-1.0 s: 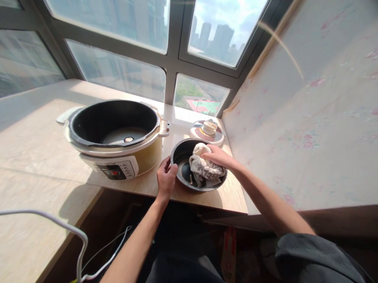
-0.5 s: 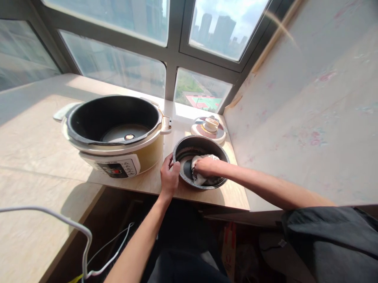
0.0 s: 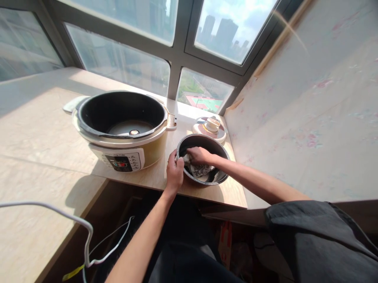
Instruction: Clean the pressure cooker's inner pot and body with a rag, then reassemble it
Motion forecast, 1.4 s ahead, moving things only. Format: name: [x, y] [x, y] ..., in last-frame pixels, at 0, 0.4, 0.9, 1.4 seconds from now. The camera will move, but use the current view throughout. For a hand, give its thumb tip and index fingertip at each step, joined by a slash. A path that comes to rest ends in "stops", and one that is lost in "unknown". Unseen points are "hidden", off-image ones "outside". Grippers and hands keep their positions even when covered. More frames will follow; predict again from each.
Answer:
beige patterned rag: [200, 167] [205, 158] [195, 166] [146, 186]
left hand: [180, 158]/[180, 150] [179, 158]/[182, 152] [163, 183]/[167, 152] [152, 185]/[160, 177]
right hand: [191, 161]/[188, 157] [211, 152]/[210, 146] [198, 159]/[202, 143] [151, 197]/[139, 186]

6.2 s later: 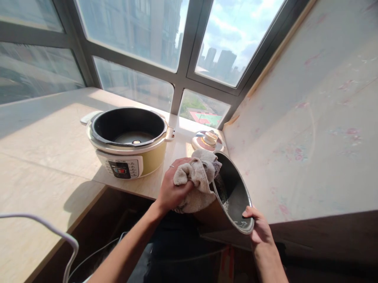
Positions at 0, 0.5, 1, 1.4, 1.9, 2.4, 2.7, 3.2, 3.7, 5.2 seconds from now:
beige patterned rag: [197, 181] [183, 176] [181, 179] [181, 181] [181, 185] [178, 184] [176, 183] [176, 183] [177, 183] [199, 188]
metal inner pot with dark interior: [215, 170] [214, 175] [210, 174] [209, 173] [209, 174] [207, 174] [208, 179] [210, 178] [208, 176] [220, 175]
left hand: [196, 181]/[195, 163] [185, 177]/[180, 163] [183, 181]/[180, 166] [183, 183]/[180, 168] [181, 186]/[177, 173] [178, 181]/[173, 172] [177, 180]/[173, 171] [176, 180]/[173, 171] [180, 179]/[177, 169] [199, 190]/[195, 169]

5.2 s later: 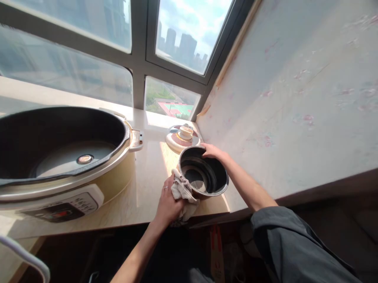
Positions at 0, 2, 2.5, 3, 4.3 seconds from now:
beige patterned rag: [184, 193] [184, 193] [181, 174] [130, 129] hidden
metal inner pot with dark interior: [203, 172] [183, 171] stops
cream and gold pressure cooker body: [65, 164] [65, 164] [65, 164] [65, 164] [57, 165]
left hand: [184, 195]/[176, 173] [180, 203]/[169, 180] [137, 233]/[139, 186] outside outside
right hand: [204, 157]/[199, 148] [176, 197]/[169, 186] [173, 174]/[174, 167] [116, 125]/[123, 111] unknown

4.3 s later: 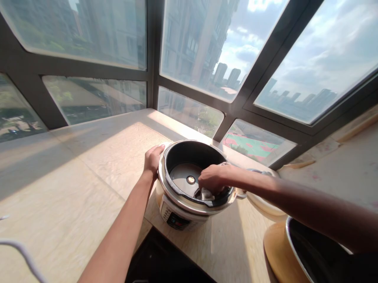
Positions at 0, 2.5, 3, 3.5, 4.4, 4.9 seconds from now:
beige patterned rag: hidden [198, 156] [198, 172] [194, 172] [202, 173] [196, 178]

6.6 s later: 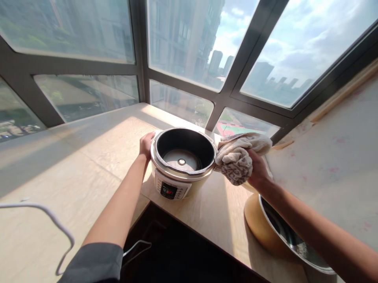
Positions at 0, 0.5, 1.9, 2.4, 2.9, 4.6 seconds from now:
beige patterned rag: hidden [236, 199] [140, 166] [147, 153] hidden [169, 185]
cream and gold pressure cooker body: [182, 162] [186, 168] [186, 164] [188, 164] [187, 163] [201, 161]
left hand: [155, 133]/[155, 138] [138, 165]/[139, 163] [142, 164]/[139, 165] [150, 149]/[150, 150] unknown

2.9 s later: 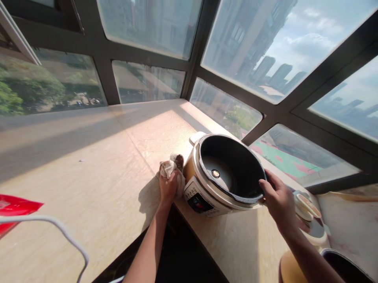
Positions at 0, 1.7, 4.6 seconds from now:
beige patterned rag: hidden [207, 199] [220, 212]
cream and gold pressure cooker body: [224, 176] [250, 183] [226, 178]
right hand: [261, 178]/[258, 168] [247, 222]/[263, 198] [260, 148]/[253, 152]

